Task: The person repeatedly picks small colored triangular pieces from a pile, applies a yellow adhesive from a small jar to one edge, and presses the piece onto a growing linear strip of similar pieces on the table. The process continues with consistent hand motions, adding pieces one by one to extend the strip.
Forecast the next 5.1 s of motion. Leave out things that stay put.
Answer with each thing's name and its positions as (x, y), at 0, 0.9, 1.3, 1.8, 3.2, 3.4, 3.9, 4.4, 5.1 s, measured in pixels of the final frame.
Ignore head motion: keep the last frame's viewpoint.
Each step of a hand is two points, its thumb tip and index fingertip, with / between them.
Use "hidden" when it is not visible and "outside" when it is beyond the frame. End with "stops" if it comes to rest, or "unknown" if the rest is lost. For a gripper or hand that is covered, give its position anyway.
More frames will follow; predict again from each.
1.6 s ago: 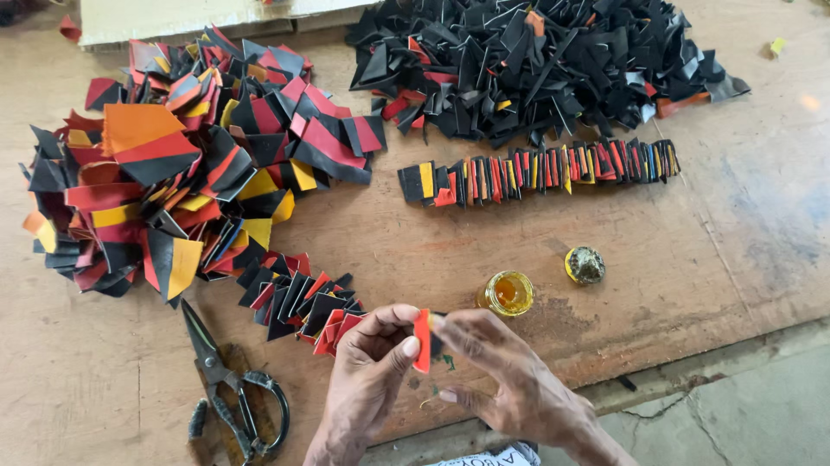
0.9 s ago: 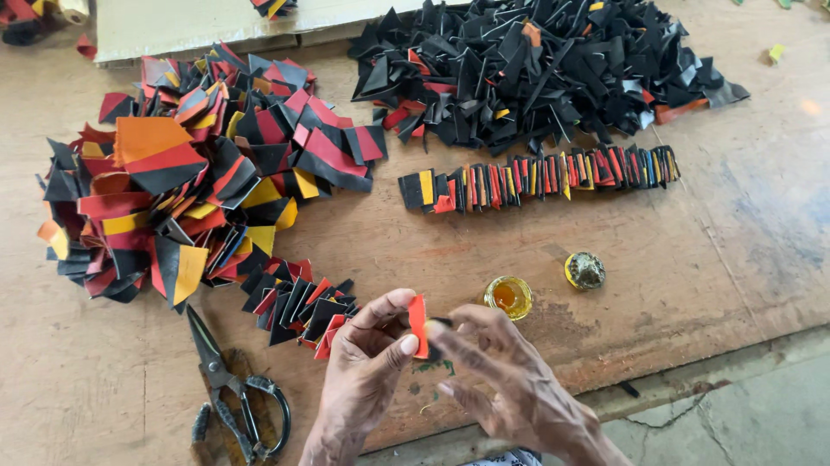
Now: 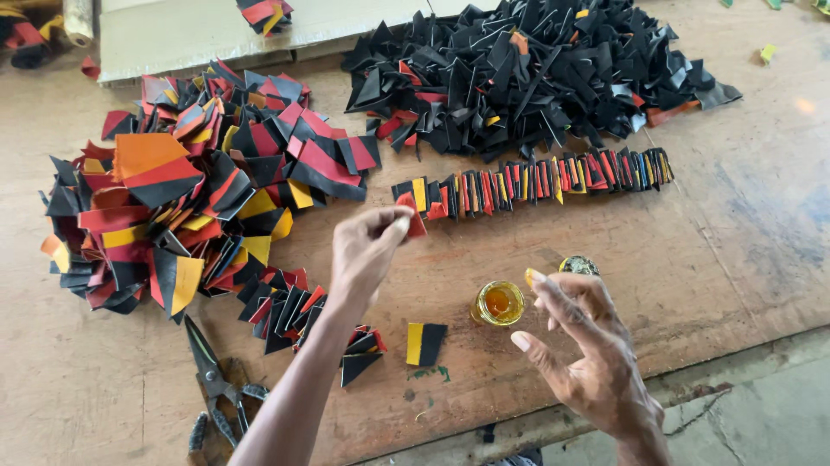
small red leather piece: (411, 216) (421, 195) (421, 195) (421, 195) (421, 195) (421, 195) hidden hidden hidden
black piece with yellow stripe: (425, 344) (425, 344) (438, 341) (437, 314) (449, 344) (413, 256) (403, 194) stops
left hand: (404, 224)/(409, 215) (431, 266)/(424, 257) (413, 362)/(424, 324) (435, 324)/(415, 300) (448, 347)/(449, 313) (409, 281)/(413, 265) (406, 202)/(403, 185) (401, 207)/(398, 185) (334, 352)/(332, 321)
right hand: (518, 342)/(535, 279) (515, 356)/(508, 301) (503, 343)/(499, 303) (572, 326)/(612, 269) (499, 314)/(500, 251) (522, 320)/(542, 252) (555, 332)/(579, 262) (494, 357)/(507, 302) (372, 364)/(363, 304)

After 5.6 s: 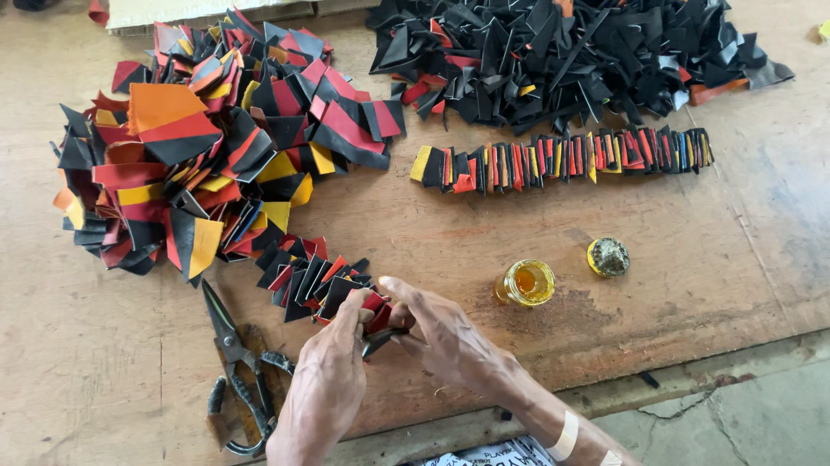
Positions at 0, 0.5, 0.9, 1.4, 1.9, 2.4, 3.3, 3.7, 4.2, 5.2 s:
black triangular piece: (377, 340) (384, 349) (458, 310) (464, 297) (464, 296) (484, 314) (473, 292) (425, 163) (428, 176) (439, 173)
left hand: (358, 335)/(357, 290) (373, 356)/(376, 310) (450, 321)/(447, 296) (472, 331)/(464, 302) (457, 300)/(455, 285) (467, 313)/(471, 287) (454, 293)/(456, 260) (421, 189)/(424, 178) (430, 187)/(430, 164) (455, 329)/(455, 308)
right hand: (404, 340)/(387, 278) (409, 352)/(394, 271) (539, 334)/(538, 278) (530, 329)/(522, 292) (564, 355)/(551, 300) (502, 382)/(504, 281) (502, 417)/(484, 376) (575, 373)/(591, 314) (578, 360)/(593, 298) (562, 351)/(565, 309)

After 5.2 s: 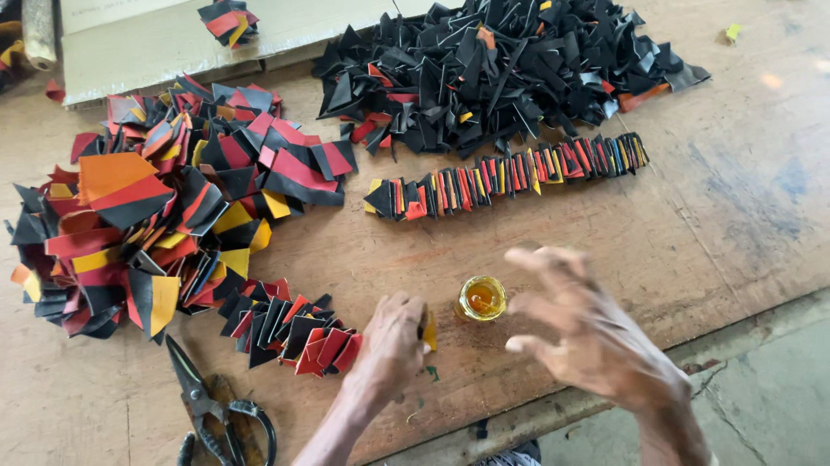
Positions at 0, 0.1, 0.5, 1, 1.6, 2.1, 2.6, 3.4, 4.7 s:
black piece with yellow wedge: (427, 330) (418, 327) (420, 312) (414, 314) (437, 357) (362, 213) (373, 198) stops
left hand: (421, 345)/(418, 324) (410, 319)/(418, 312) (415, 313)/(413, 288) (414, 315)/(412, 287) (431, 358)/(432, 316) (357, 233)/(359, 222) (371, 207)/(366, 188) (245, 282)/(239, 261) (286, 302)/(266, 266)
right hand: (512, 352)/(511, 311) (531, 334)/(541, 290) (462, 383)/(455, 296) (452, 368)/(440, 318) (471, 308)/(463, 248) (472, 254)/(439, 255) (573, 258)/(527, 256) (348, 364)/(368, 288) (355, 357)/(370, 294)

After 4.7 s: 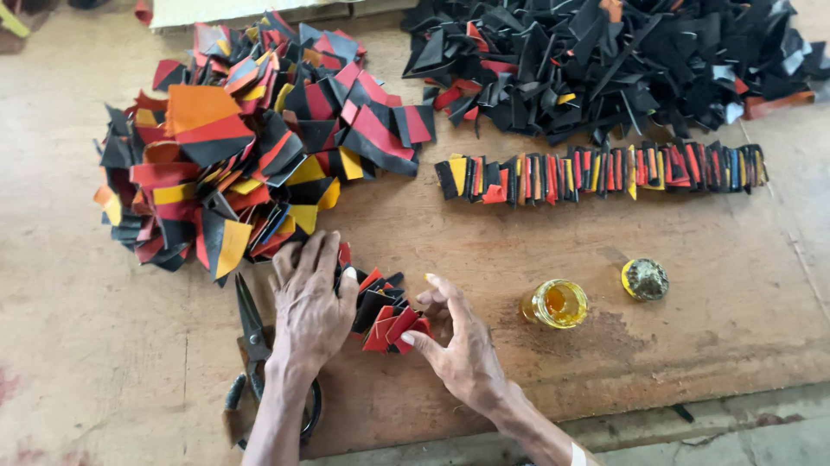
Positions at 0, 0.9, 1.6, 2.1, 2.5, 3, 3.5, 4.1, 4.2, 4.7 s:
red leather strip piece: hidden hidden hidden hidden hidden hidden (498, 361) (481, 316) (476, 315) (518, 321)
short stack of leather pieces: (361, 300) (398, 326) (369, 324) (358, 322) (351, 325) (353, 321) (336, 324) stops
small glass glue jar: (558, 304) (558, 304) (558, 304) (558, 304) (563, 313) (566, 313) (567, 325) stops
left hand: (349, 271)/(333, 230) (465, 361)/(453, 319) (434, 370)/(415, 302) (414, 355)/(441, 326) (414, 355)/(443, 322) (406, 348)/(430, 328) (485, 356)/(488, 349) (478, 316)/(475, 304) (475, 306)/(463, 299) (510, 320)/(519, 295)
right hand: (408, 338)/(432, 277) (465, 357)/(477, 300) (431, 343)/(440, 287) (505, 364)/(531, 302) (541, 336)/(596, 260) (545, 339)/(609, 264) (582, 384)/(586, 323) (599, 385)/(597, 333) (603, 393)/(601, 342) (566, 409)/(594, 323)

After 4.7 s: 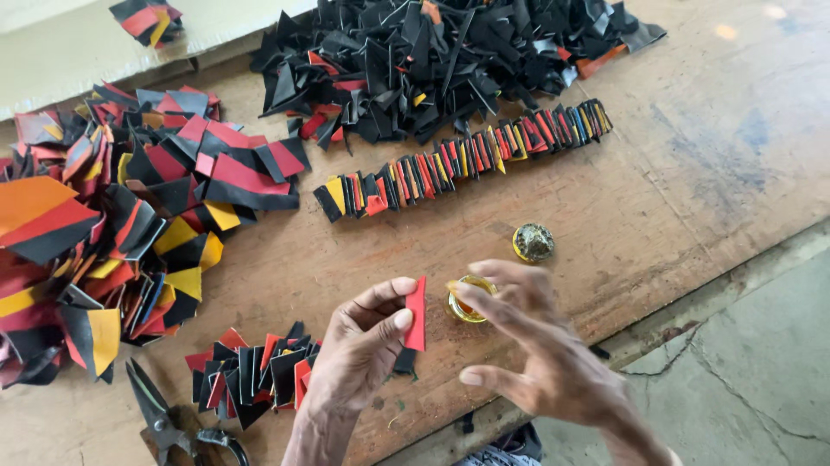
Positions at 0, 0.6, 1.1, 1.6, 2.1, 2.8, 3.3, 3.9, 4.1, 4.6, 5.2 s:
red leather strip piece: (415, 313) (422, 315) (413, 297) (436, 299) (534, 196) (561, 196) stops
red and black square piece: (405, 361) (405, 361) (405, 361) (405, 361) (405, 361) (405, 361) (405, 361) (404, 335) (408, 311) (425, 300) (442, 295)
crusted yellow jar lid: (532, 242) (532, 242) (532, 242) (532, 242) (559, 263) (599, 281) (593, 291) stops
left hand: (403, 315)/(410, 289) (411, 316)/(421, 285) (401, 301)/(406, 271) (443, 303)/(445, 283) (550, 198)/(558, 184) (568, 201)/(580, 191) (446, 286)/(443, 269) (411, 335)/(394, 312) (410, 312)/(410, 297) (429, 303)/(429, 278) (443, 295)/(446, 271)
right hand: (464, 382)/(461, 296) (441, 360)/(435, 284) (443, 394)/(415, 348) (523, 275)/(575, 200) (549, 271)/(594, 212) (589, 293)/(642, 229) (557, 327)/(548, 271) (501, 346)/(484, 303) (496, 345)/(481, 302) (519, 359)/(523, 320) (482, 343)/(483, 284)

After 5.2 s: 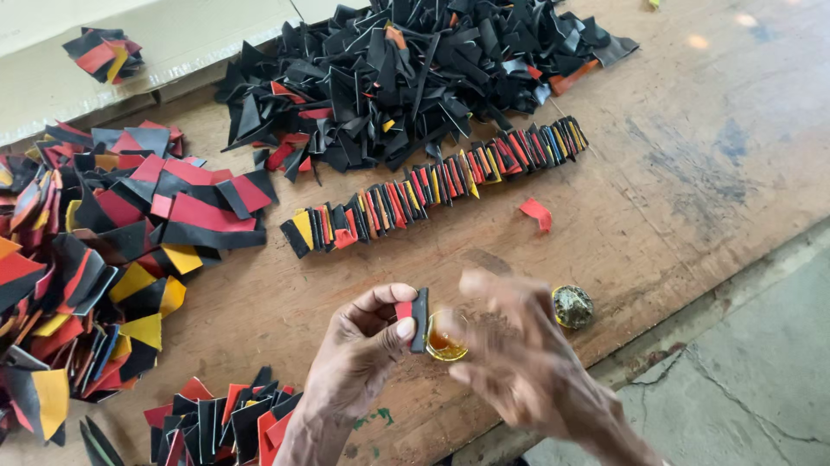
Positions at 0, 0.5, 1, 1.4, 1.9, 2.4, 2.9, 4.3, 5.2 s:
red leather strip piece: (536, 215) (536, 215) (536, 215) (546, 201) (552, 195) (546, 200) stops
red and black square piece: (412, 318) (444, 331) (536, 204) (538, 202) (538, 202) (534, 213) stops
short stack of leather pieces: (223, 422) (223, 422) (223, 422) (223, 422) (223, 422) (223, 422) (223, 422) (350, 350) (349, 353)
small glass glue jar: (447, 337) (447, 337) (447, 337) (447, 337) (447, 337) (447, 337) (447, 337) (516, 321) (517, 317)
left hand: (406, 323)/(410, 297) (468, 337)/(454, 319) (545, 207)/(556, 196) (538, 211)/(552, 198) (526, 229)/(551, 211) (470, 215)/(505, 196) (285, 403)/(213, 346) (412, 369)/(337, 314) (422, 365)/(406, 344)
right hand: (447, 373)/(439, 315) (544, 252)/(574, 198) (569, 237)/(598, 182) (562, 244)/(589, 199) (575, 233)/(593, 189) (576, 232)/(570, 193) (507, 332)/(519, 303) (488, 348)/(543, 260) (529, 378)/(525, 309)

